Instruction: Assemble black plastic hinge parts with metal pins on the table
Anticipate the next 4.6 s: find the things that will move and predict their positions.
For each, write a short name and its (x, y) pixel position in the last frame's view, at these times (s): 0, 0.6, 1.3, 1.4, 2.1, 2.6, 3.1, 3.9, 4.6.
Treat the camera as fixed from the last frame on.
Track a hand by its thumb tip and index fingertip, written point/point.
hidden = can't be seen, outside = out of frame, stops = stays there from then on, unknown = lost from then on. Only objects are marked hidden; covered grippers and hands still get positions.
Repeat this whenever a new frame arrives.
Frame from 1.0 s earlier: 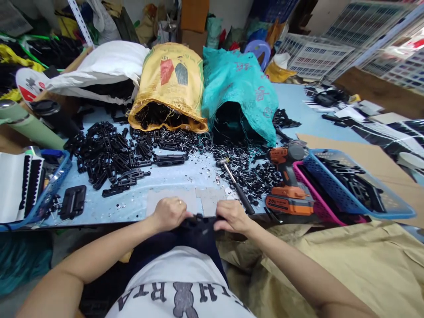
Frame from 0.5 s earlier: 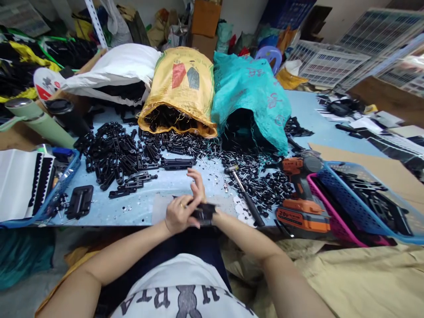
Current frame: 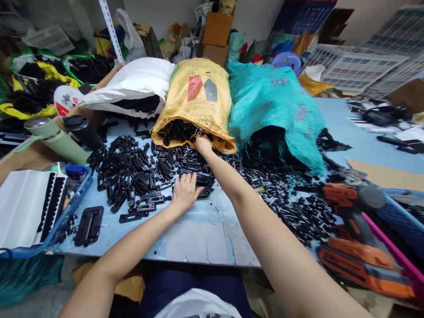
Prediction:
black hinge assembly: (201, 192) (194, 197) stops
black hinge channel: hidden (210, 158) (223, 229) (222, 237) (221, 234) (214, 236) (202, 231) (196, 235) (194, 235)
thin black hinge arm: hidden hidden hidden hidden hidden hidden (231, 238) (220, 249) (220, 243)
left hand: (202, 187)/(195, 172) (179, 157)/(174, 153) (210, 234)/(212, 223) (215, 238)/(216, 222) unknown
right hand: (195, 141)/(196, 139) (221, 164)/(217, 164) (225, 228)/(217, 210) (230, 229)/(218, 210) (222, 223)/(216, 206) (269, 158)/(264, 157) (247, 235)/(247, 245) (235, 264)/(235, 253) (241, 252)/(234, 244)

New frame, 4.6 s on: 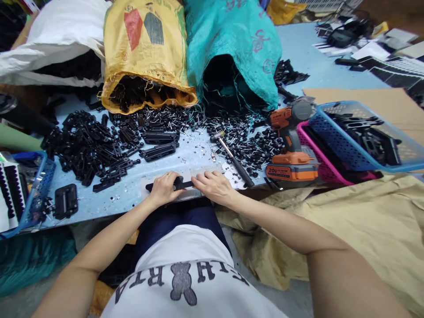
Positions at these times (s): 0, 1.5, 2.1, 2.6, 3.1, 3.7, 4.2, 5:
black hinge channel: (166, 185) (170, 182) (169, 182) (173, 181) (173, 181) (171, 181) (171, 180) (176, 181)
thin black hinge arm: (189, 185) (200, 176) (187, 180) (192, 181) (192, 181) (192, 181) (192, 181) (184, 187)
left hand: (185, 190)/(180, 178) (182, 199)/(174, 181) (194, 189)/(185, 176) (188, 132)/(189, 132) (175, 151)/(175, 153) (153, 184)/(152, 186) (154, 190)/(157, 183) (175, 198)/(177, 181)
right hand: (197, 183)/(193, 179) (183, 175)/(184, 177) (194, 168)/(198, 164) (200, 131)/(198, 129) (208, 142)/(207, 142) (205, 149)/(201, 147) (185, 175)/(184, 170) (189, 189)/(182, 176)

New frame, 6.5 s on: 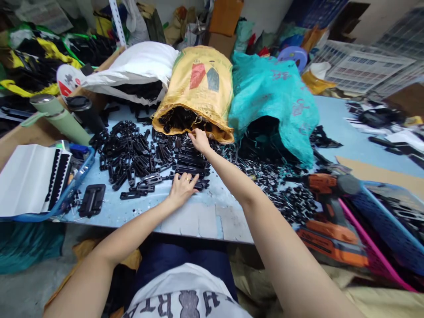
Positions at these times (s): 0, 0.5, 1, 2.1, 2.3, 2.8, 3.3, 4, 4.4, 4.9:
black hinge channel: (197, 185) (189, 183) stops
black hinge channel: hidden (176, 122) (208, 226) (228, 234) (233, 228) (245, 237) (222, 223) (216, 221) stops
short black hinge lever: hidden hidden hidden (211, 215) (214, 215) (225, 216) (198, 215) hidden hidden hidden
left hand: (196, 189)/(198, 177) (142, 145)/(135, 148) (148, 153)/(139, 155) (203, 214)/(206, 201) (206, 215)/(209, 202) (208, 212)/(212, 199) (195, 213)/(192, 198) (196, 214)/(201, 206) (202, 216)/(204, 206) (210, 217)/(212, 207)
right hand: (190, 134)/(192, 134) (188, 135)/(187, 127) (221, 233)/(216, 221) (213, 212)/(209, 194) (213, 219)/(209, 198) (215, 220)/(218, 196) (246, 164)/(247, 156) (260, 158)/(256, 150) (257, 155)/(255, 152) (222, 237)/(225, 229)

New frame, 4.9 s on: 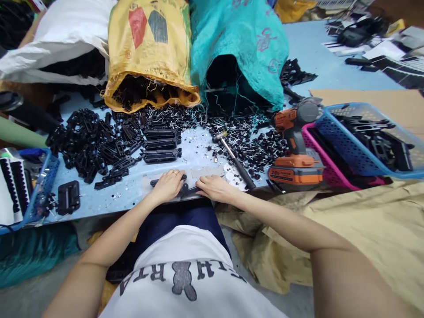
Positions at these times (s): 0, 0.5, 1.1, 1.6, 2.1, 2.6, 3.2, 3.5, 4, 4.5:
black hinge channel: (169, 181) (168, 184) (181, 184) (181, 184) (171, 185) (172, 183) (177, 182) (175, 182) (184, 189) (189, 209)
thin black hinge arm: (191, 191) (190, 185) (198, 187) (201, 188) (201, 188) (202, 187) (205, 186) (205, 186) (199, 192) hidden
left hand: (183, 182)/(185, 173) (189, 191)/(184, 178) (206, 156)/(213, 149) (161, 167)/(165, 168) (152, 180)/(159, 183) (161, 179)/(163, 178) (183, 183)/(186, 171) (183, 188)/(186, 175) (184, 186)/(177, 188) (177, 181)/(189, 177)
right hand: (196, 195)/(200, 188) (193, 187)/(197, 182) (201, 192)/(204, 184) (211, 154)/(211, 154) (191, 177)/(193, 175) (191, 186)/(189, 183) (169, 194)/(174, 193) (178, 191)/(181, 190) (201, 197)/(212, 187) (180, 182)/(168, 171)

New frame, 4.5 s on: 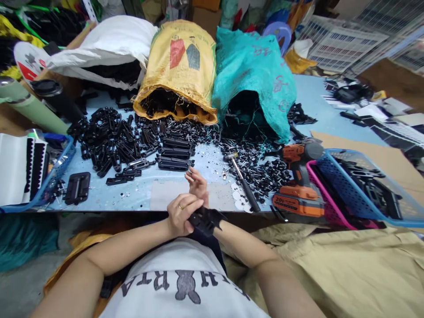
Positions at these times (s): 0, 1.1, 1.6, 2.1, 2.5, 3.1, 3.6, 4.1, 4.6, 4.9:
black hinge channel: (204, 219) (176, 171) stops
black hinge channel: hidden hidden (203, 160) (211, 189) (203, 192) (196, 183) (197, 192) (188, 192) (184, 192) (184, 193)
short black hinge lever: hidden hidden (140, 151) (189, 186) (192, 180) (184, 182) hidden hidden hidden hidden
thin black hinge arm: hidden hidden hidden hidden hidden hidden hidden (219, 159) (206, 206) (209, 202)
left hand: (195, 190)/(203, 189) (140, 146)/(134, 150) (141, 154)/(141, 154) (184, 188)/(190, 186) (192, 185)/(196, 173) (184, 184)/(185, 174) (187, 191)/(196, 186) (198, 176)/(195, 164) (194, 191)/(197, 187) (202, 207)/(198, 190)
right hand: (202, 191)/(189, 179) (175, 113)/(177, 109) (213, 172)/(214, 167) (208, 178)/(217, 175) (203, 179)/(196, 169) (193, 185)/(189, 171) (230, 129)/(229, 125) (210, 170)/(213, 162) (209, 213)/(208, 203) (210, 207)/(210, 200)

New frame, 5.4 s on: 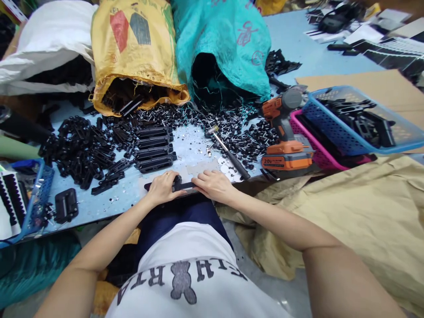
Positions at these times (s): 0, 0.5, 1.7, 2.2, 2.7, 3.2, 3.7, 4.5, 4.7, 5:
black hinge channel: (164, 185) (176, 179) (177, 178) (179, 179) (181, 179) (187, 183) (195, 241) (164, 176) stops
thin black hinge arm: (187, 185) (193, 189) (202, 183) (202, 183) (192, 184) (198, 188) hidden hidden hidden hidden
orange cordless impact driver: (285, 133) (285, 133) (285, 133) (285, 133) (285, 133) (285, 133) (285, 133) (281, 136) (280, 137) (283, 122)
left hand: (185, 192)/(179, 176) (200, 176)/(198, 164) (157, 176)/(158, 176) (160, 179)/(160, 180) (168, 190)/(170, 178) (186, 186)/(176, 186) (157, 263)/(185, 222) (166, 137)/(155, 132) (166, 139)/(155, 132) (169, 141)/(156, 133)
right hand: (194, 187)/(195, 182) (203, 186)/(204, 178) (218, 136)/(220, 134) (194, 176)/(193, 174) (196, 188)/(191, 177) (201, 193)/(215, 185) (158, 214)/(159, 209) unknown

